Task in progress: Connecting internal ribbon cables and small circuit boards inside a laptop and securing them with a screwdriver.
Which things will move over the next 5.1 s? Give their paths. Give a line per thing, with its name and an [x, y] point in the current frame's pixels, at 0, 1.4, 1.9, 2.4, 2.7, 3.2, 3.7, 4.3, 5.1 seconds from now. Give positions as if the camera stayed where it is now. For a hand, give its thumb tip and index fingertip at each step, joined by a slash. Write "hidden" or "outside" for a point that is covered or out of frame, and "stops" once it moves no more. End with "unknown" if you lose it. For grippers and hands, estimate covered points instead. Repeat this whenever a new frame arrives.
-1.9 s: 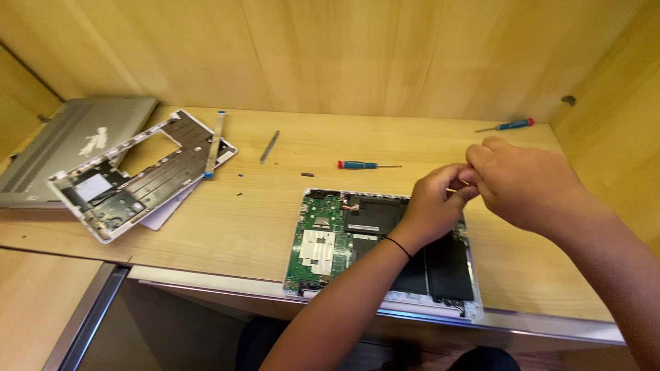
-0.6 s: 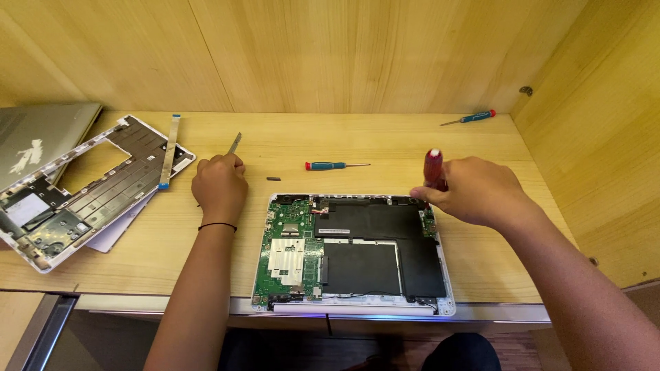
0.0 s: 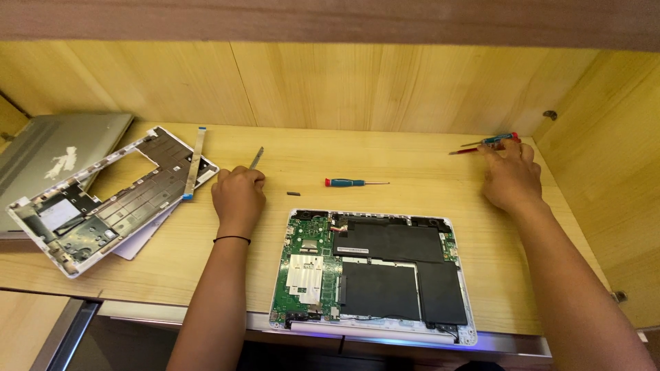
red-handled tester screwdriver: [483, 148] [420, 196] [429, 189] [411, 207] [409, 207] [477, 185] [472, 217] [439, 206] [438, 210]
tiny screw: hidden [351, 197] [350, 202] [351, 202] [351, 199] hidden hidden [371, 216] [370, 217]
left hand: [254, 186]/[262, 182] [350, 191]/[349, 193] [350, 197]/[348, 194] [353, 201]/[350, 193] [352, 200]/[349, 190] [352, 204]/[353, 197] [380, 236]/[385, 221] [370, 222]/[367, 211] [368, 219]/[368, 211]
right hand: [490, 177]/[481, 146] [423, 205]/[424, 188] [444, 203]/[450, 190] [426, 213]/[426, 204] [423, 216]/[430, 196] [505, 187]/[529, 169] [503, 207]/[520, 188] [466, 200]/[487, 184] [463, 205]/[483, 188]

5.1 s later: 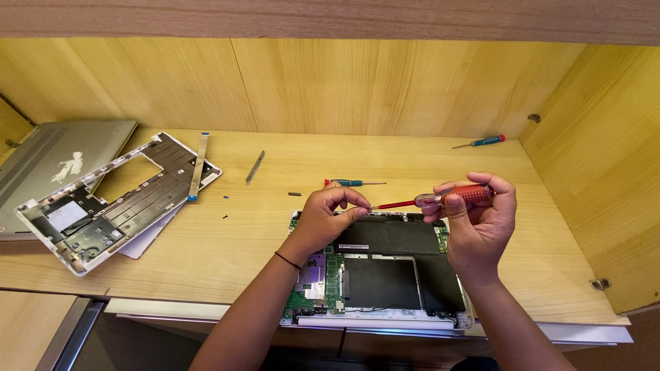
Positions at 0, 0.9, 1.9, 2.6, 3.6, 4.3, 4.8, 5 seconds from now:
red-handled tester screwdriver: [433, 200] [485, 210] [475, 215] [474, 210] [464, 210] stops
left hand: [367, 213]/[367, 205] [366, 217]/[371, 214] [379, 214]/[384, 211] [470, 221]/[478, 210] [472, 231]/[474, 200] [465, 222]/[473, 209] [472, 229]/[471, 203] [459, 220]/[464, 194]
right hand: [456, 194]/[473, 179] [483, 201]/[494, 176] [466, 213]/[470, 185] [484, 206]/[471, 206] [486, 199]/[496, 203] [477, 205]/[465, 204] [480, 201]/[489, 203] [487, 208]/[451, 200]

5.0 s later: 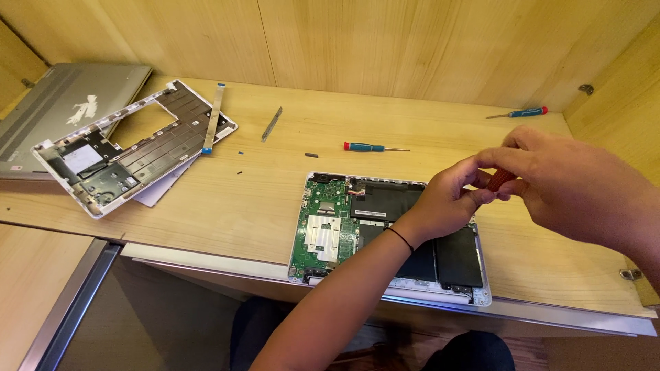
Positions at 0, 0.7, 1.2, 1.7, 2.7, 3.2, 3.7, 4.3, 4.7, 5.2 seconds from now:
red-handled tester screwdriver: [497, 182] [499, 183] [497, 184] [537, 198] [532, 185] [533, 184] [539, 187] stops
flat silver ribbon cable with blue ends: [213, 118] [213, 118] [213, 118] [213, 104] [227, 118] [371, 182] [411, 216] [397, 195] [411, 199] [411, 204]
left hand: [490, 194]/[500, 166] [500, 200]/[506, 164] [497, 198]/[504, 171] [247, 121]/[247, 113] [200, 147]/[202, 137] [312, 197]/[310, 186] [361, 214]/[359, 203] [341, 202]/[344, 190] [359, 223]/[364, 210] [339, 214]/[344, 211]
right hand: [526, 184]/[485, 172] [521, 167]/[529, 177] [516, 181]/[500, 187] [552, 200]/[547, 190] [543, 202]/[547, 181] [547, 204]/[549, 184] [424, 239]/[396, 214] [431, 203]/[403, 190] [427, 200]/[414, 197] [460, 206]/[455, 204]

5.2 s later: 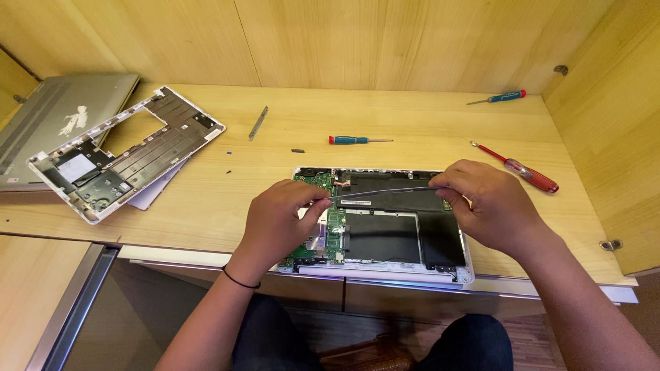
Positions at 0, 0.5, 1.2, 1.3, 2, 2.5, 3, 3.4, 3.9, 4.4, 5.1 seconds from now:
flat silver ribbon cable with blue ends: [392, 191] [390, 202] [346, 188] [339, 165] [314, 159] [320, 169] [320, 169] [328, 147] [325, 193] [444, 255] [457, 253]
small blue plastic cable tab: hidden hidden hidden hidden hidden [285, 190] [283, 198] [273, 206] [272, 205] hidden hidden
left hand: [324, 205]/[329, 202] [331, 229]/[329, 218] [281, 185]/[276, 182] [280, 186]/[275, 182] [285, 191]/[282, 187] [285, 190]/[281, 182] [278, 199]/[281, 190] [271, 206]/[274, 198] [275, 204]/[271, 198] [307, 254]/[302, 258] [350, 242]/[346, 238]
right hand: [438, 190]/[434, 188] [444, 197]/[436, 193] [482, 182]/[474, 179] [491, 186]/[481, 181] [480, 193]/[469, 188] [474, 196]/[464, 192] [432, 194]/[424, 191] [313, 202]/[298, 194] [309, 192]/[308, 192] [368, 209]/[365, 206] [373, 237]/[363, 235]

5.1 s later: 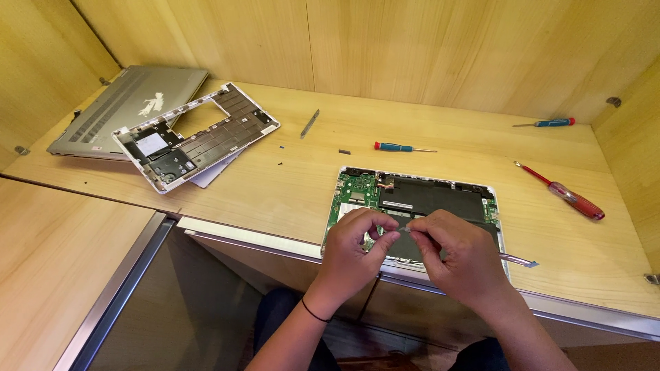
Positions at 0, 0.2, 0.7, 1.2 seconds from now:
flat silver ribbon cable with blue ends: [502, 257] [503, 258] [518, 254] [587, 252]
left hand: [397, 234]/[395, 230] [399, 237]/[398, 240] [369, 235]/[369, 233] [307, 220]/[310, 216]
right hand: [418, 234]/[409, 231] [417, 239]/[408, 239] [432, 229]/[422, 221] [523, 210]/[512, 204]

